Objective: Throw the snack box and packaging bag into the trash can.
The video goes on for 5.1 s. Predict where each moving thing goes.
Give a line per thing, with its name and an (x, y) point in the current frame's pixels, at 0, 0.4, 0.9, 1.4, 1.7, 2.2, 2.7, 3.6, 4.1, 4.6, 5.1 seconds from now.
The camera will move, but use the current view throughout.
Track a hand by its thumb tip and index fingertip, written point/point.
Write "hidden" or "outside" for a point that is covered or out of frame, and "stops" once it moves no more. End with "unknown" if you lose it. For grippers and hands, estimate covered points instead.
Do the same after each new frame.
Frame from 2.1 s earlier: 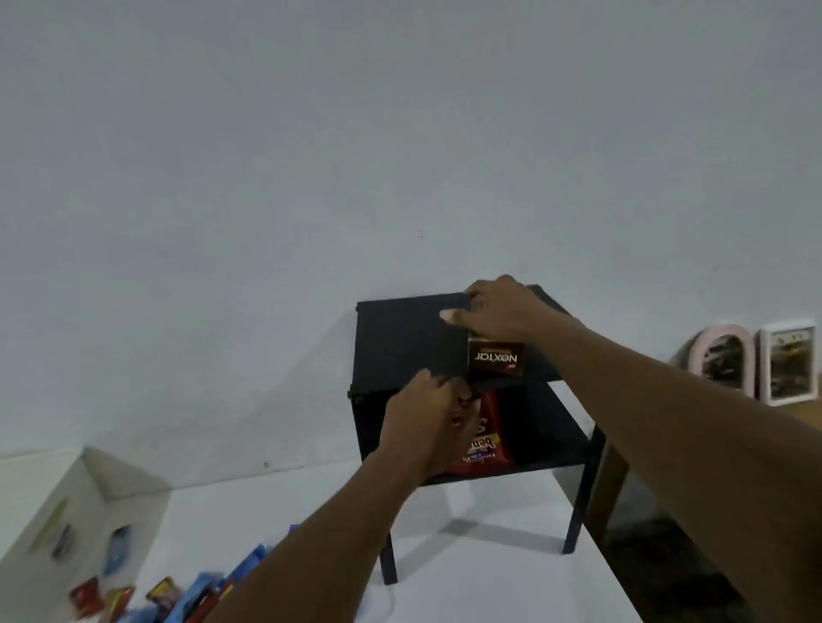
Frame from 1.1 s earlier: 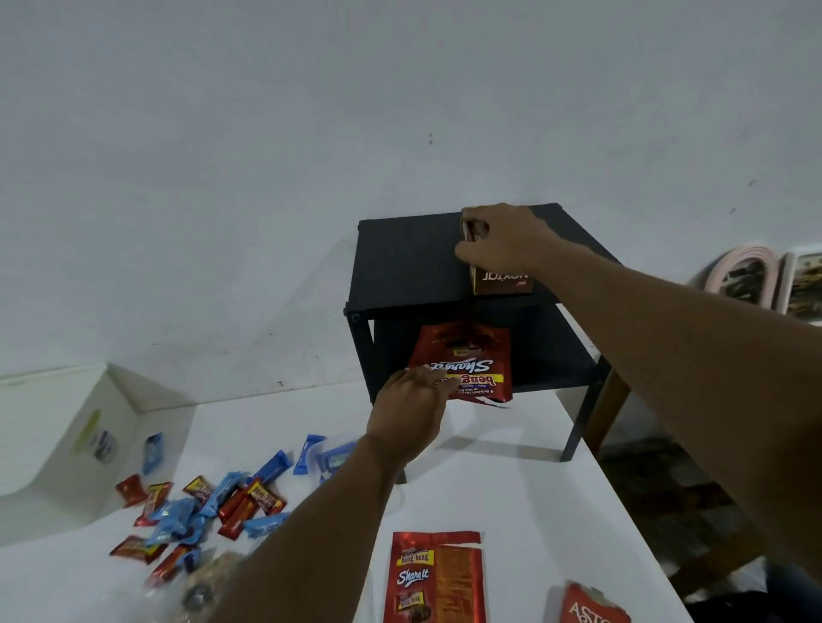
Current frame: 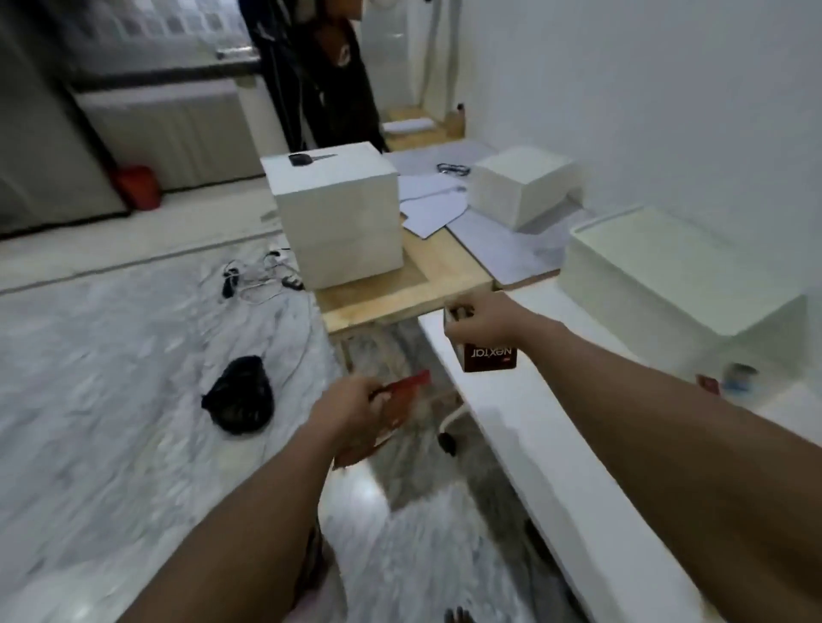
brown Nextar snack box: (483, 346) (326, 480) (271, 536) hidden hidden hidden hidden hidden hidden hidden hidden
red Share It snack pouch: (389, 414) (272, 504) (250, 540) hidden hidden hidden hidden hidden hidden hidden hidden
left hand: (387, 397)/(388, 409) (252, 489)/(257, 501) (250, 551)/(252, 553) (300, 456)/(303, 455) (461, 447)/(461, 445) outside outside outside outside outside outside
right hand: (448, 331)/(461, 334) (297, 476)/(299, 473) (259, 532)/(264, 526) (309, 457)/(320, 448) (504, 478)/(509, 464) outside outside outside outside outside outside

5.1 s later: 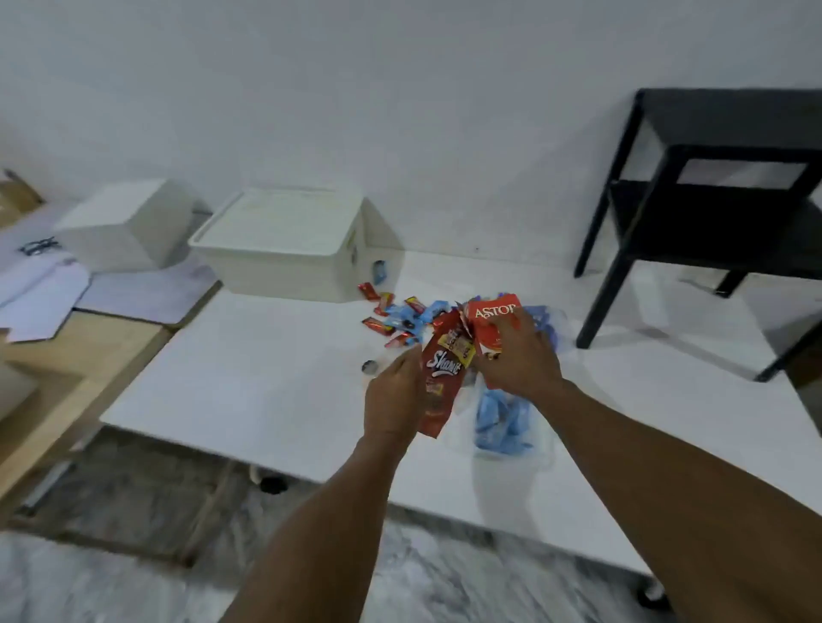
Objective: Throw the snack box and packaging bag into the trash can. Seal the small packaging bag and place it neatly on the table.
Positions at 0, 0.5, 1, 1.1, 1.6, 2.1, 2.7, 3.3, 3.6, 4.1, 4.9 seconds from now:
red Share It snack pouch: (443, 370) outside outside outside hidden hidden hidden hidden hidden hidden hidden
red Astor snack box: (495, 325) (96, 592) outside outside hidden hidden hidden hidden hidden hidden hidden
clear bag of dark snacks: (470, 365) (470, 365) (470, 365) (470, 365) (470, 365) (470, 365) (470, 365) (467, 338) (466, 324) (463, 302) (481, 173)
left hand: (430, 367)/(420, 348) outside outside outside outside (300, 452)/(302, 437) (464, 376)/(465, 375) (413, 349)/(399, 354) (420, 339)/(420, 343) (471, 227)/(464, 239) (470, 95)/(465, 106)
right hand: (473, 359)/(485, 322) outside/(88, 589) outside outside outside (351, 442)/(350, 414) (521, 384)/(522, 366) (431, 353)/(434, 355) (431, 343)/(436, 347) (485, 261)/(482, 266) (497, 100)/(504, 111)

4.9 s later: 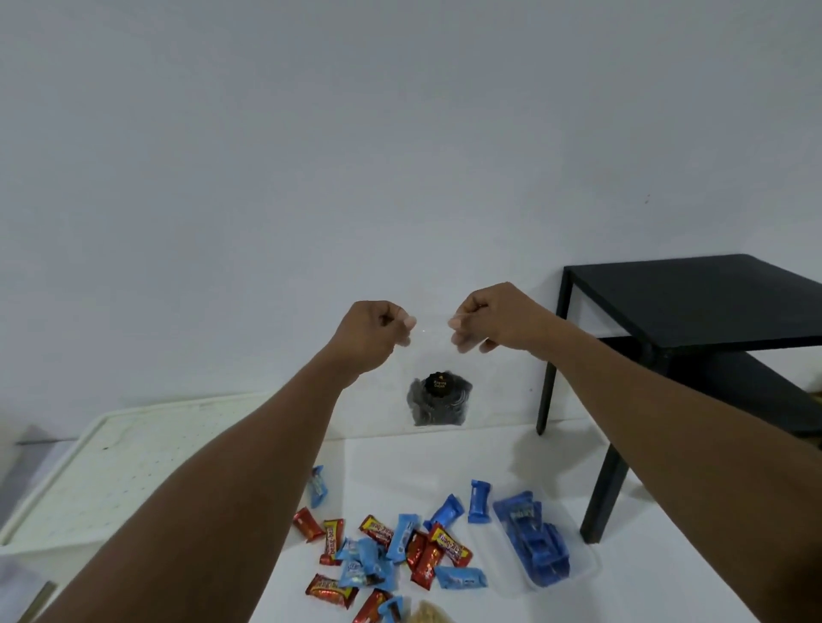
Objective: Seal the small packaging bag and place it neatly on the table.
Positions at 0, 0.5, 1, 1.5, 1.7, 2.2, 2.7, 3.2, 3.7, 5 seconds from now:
clear bag of dark snacks: (439, 389) (425, 401) (408, 404) (413, 394) (414, 404) (414, 418) (419, 412) (413, 419) (404, 418) (395, 418)
left hand: (415, 316)/(410, 327) (409, 321)/(403, 328) (409, 325)/(402, 336) (393, 321)/(387, 334) (383, 317)/(381, 335) (375, 319)/(389, 351) (405, 369)/(415, 376) (399, 357)/(409, 369) (392, 355)/(408, 368) (401, 369)/(398, 374)
right hand: (451, 322)/(458, 327) (447, 324)/(448, 332) (425, 328)/(437, 340) (412, 326)/(431, 337) (419, 325)/(421, 339) (437, 330)/(428, 353) (417, 341)/(422, 346) (410, 338)/(414, 345) (408, 338)/(406, 344) (421, 352)/(414, 366)

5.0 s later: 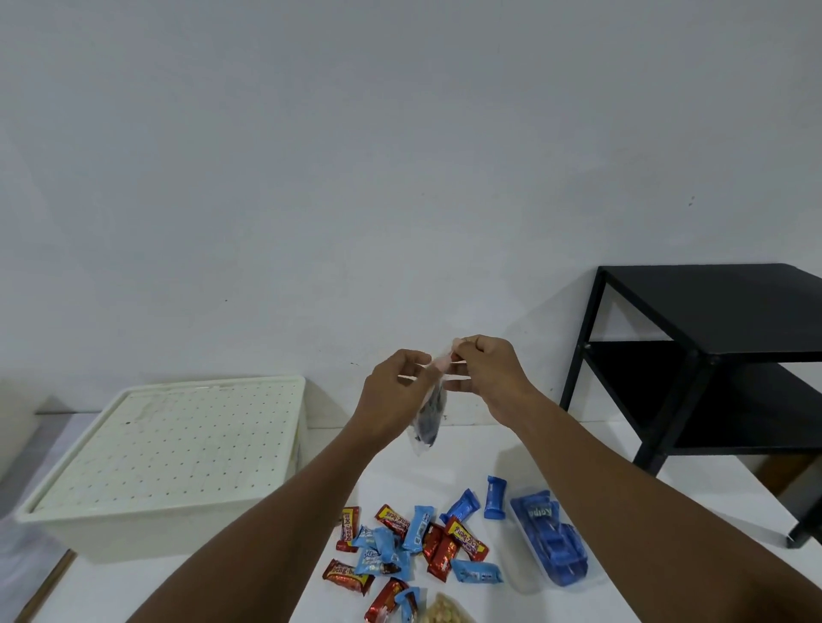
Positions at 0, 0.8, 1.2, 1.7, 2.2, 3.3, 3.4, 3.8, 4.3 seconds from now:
clear bag of dark snacks: (429, 410) (473, 414) (483, 425) stops
clear bag of pale puffed snacks: (446, 610) (446, 610) (446, 610) (446, 610) outside (462, 410) (460, 412) (459, 404) (469, 414)
left hand: (442, 360)/(434, 365) (448, 390)/(435, 369) (458, 407)/(450, 396) (444, 461)/(430, 449) outside/(383, 620) (422, 377)/(411, 382) (425, 364)/(419, 371) (428, 351)/(427, 354) (440, 353)/(438, 359)
right hand: (457, 344)/(449, 358) (487, 389)/(485, 383) (495, 407)/(488, 397) (486, 451)/(480, 445) outside/(450, 610) (463, 388)/(470, 383) (461, 373)/(466, 373) (472, 346)/(484, 358) (458, 340)/(468, 356)

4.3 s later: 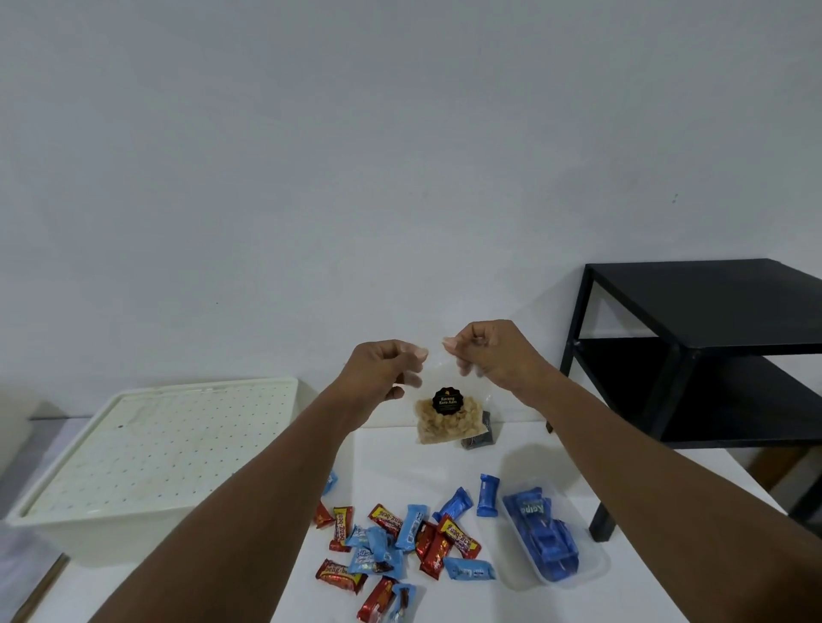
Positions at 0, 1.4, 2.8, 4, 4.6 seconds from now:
clear bag of pale puffed snacks: (450, 410) (463, 408) (450, 404) (426, 425) (425, 434)
left hand: (425, 352)/(423, 357) (432, 346)/(430, 368) (436, 372)/(435, 388) (420, 411)/(412, 409) (400, 500)/(385, 488)
right hand: (442, 338)/(452, 353) (482, 333)/(481, 349) (464, 348)/(457, 368) (442, 401)/(436, 391) (433, 486)/(427, 483)

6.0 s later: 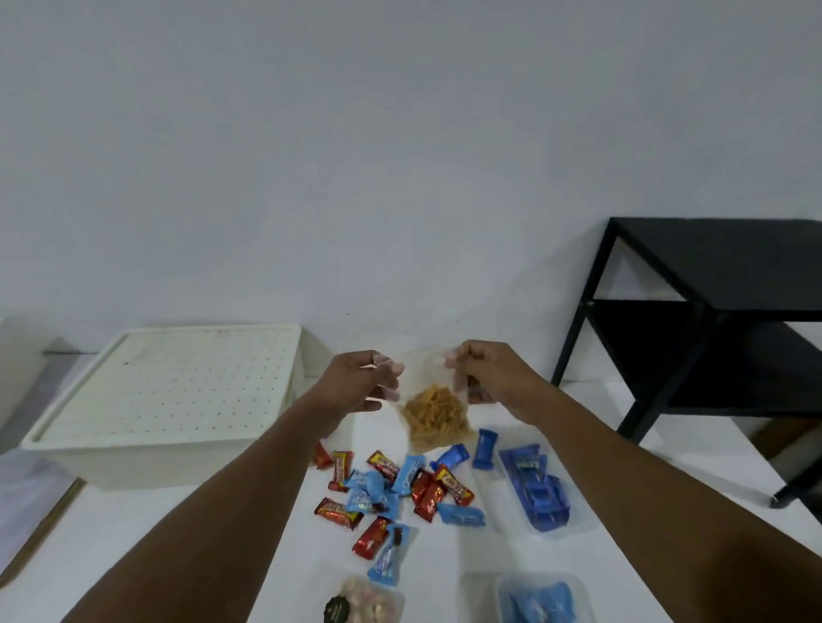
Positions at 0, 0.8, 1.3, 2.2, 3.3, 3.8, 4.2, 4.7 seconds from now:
clear bag of orange snack sticks: (434, 409) (445, 369) (442, 357) (432, 340) (435, 353) (445, 364) (452, 379) (425, 373)
left hand: (404, 369)/(398, 375) (432, 302)/(428, 313) (415, 295)/(409, 308) (392, 262)/(381, 248) (413, 288)/(409, 305) (413, 285)/(421, 316) (429, 321)/(434, 335) (434, 315)/(435, 333)
right hand: (445, 356)/(451, 370) (466, 291)/(468, 315) (458, 279)/(454, 301) (446, 258)/(450, 267) (455, 272)/(451, 294) (464, 273)/(466, 299) (444, 298)/(446, 311) (442, 300)/(444, 327)

